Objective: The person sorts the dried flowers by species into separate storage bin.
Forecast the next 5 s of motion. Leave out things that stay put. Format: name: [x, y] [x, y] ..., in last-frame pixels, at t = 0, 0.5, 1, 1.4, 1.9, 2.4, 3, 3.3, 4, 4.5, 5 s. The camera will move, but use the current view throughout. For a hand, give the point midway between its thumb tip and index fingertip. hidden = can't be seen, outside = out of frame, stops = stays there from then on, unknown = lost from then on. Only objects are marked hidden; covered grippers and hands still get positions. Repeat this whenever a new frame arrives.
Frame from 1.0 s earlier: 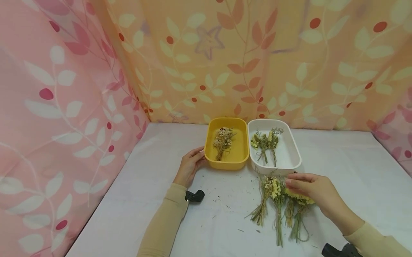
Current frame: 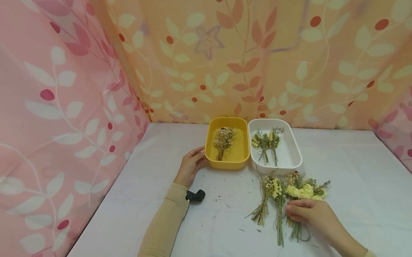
slender yellow dried bouquet: [279, 200] [279, 200] [279, 200] [278, 200] [278, 200] [278, 200] [279, 191] [280, 184] [282, 169] [281, 154] [277, 142]
right hand: [286, 208] [284, 215] [280, 216] [278, 216] [276, 216] [277, 215] [278, 207] [278, 199] [280, 181] [278, 165] [276, 151]

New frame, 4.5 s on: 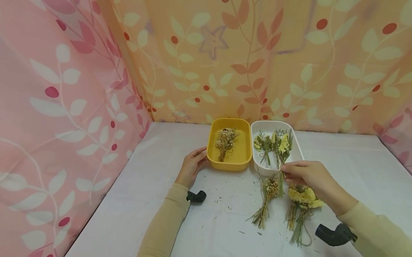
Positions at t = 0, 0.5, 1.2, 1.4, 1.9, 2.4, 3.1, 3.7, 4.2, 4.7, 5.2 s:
slender yellow dried bouquet: [283, 156] [280, 145] [277, 139] [276, 139] [275, 141] [268, 146] [261, 147] stops
right hand: [280, 168] [278, 153] [276, 145] [274, 145] [273, 145] [270, 149] [267, 148] [270, 151] [271, 165] [271, 181] [272, 193]

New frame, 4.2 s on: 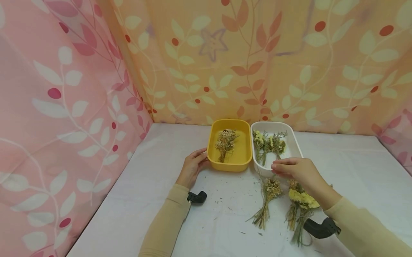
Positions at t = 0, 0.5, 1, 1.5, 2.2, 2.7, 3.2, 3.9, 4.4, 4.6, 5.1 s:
beige dried daisy bouquet: [268, 199] [268, 199] [268, 199] [268, 199] [268, 199] [267, 199] [264, 197] [262, 200] [257, 195] [254, 181] [248, 157]
right hand: [271, 165] [271, 182] [272, 193] [271, 205] [268, 208] [264, 203] [261, 198] [259, 205] [253, 200] [251, 186] [246, 161]

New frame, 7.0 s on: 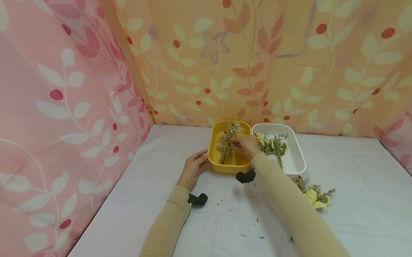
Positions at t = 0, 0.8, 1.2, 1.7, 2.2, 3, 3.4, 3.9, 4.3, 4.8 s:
beige dried daisy bouquet: [231, 140] [230, 143] [233, 147] [237, 148] stops
right hand: [233, 138] [231, 144] [233, 142] [241, 150] [260, 164] [288, 181] [302, 193] [313, 205] [318, 212] [313, 218]

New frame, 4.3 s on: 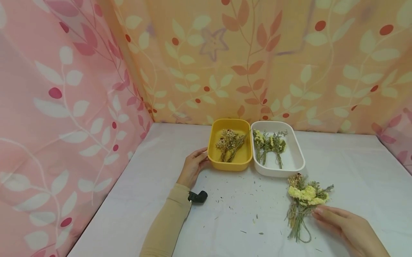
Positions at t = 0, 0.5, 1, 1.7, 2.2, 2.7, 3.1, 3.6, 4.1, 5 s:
large yellow dried bouquet: [306, 199] [306, 199] [306, 199] [304, 199] [301, 196] [301, 195] [305, 191] [306, 177] [300, 157] [287, 139]
right hand: [317, 208] [312, 215] [306, 217] [305, 210] [302, 205] [298, 206] [304, 204] [304, 190] [295, 165] [287, 145]

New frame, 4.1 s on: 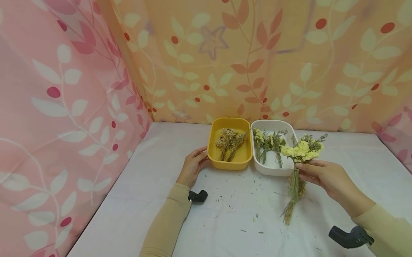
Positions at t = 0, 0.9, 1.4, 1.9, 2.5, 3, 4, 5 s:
large yellow dried bouquet: [301, 156] [287, 138] [286, 128] [281, 129] [270, 137] [269, 140] stops
right hand: [296, 165] [287, 144] [284, 135] [277, 135] [271, 141] [270, 146] [270, 149] [277, 151]

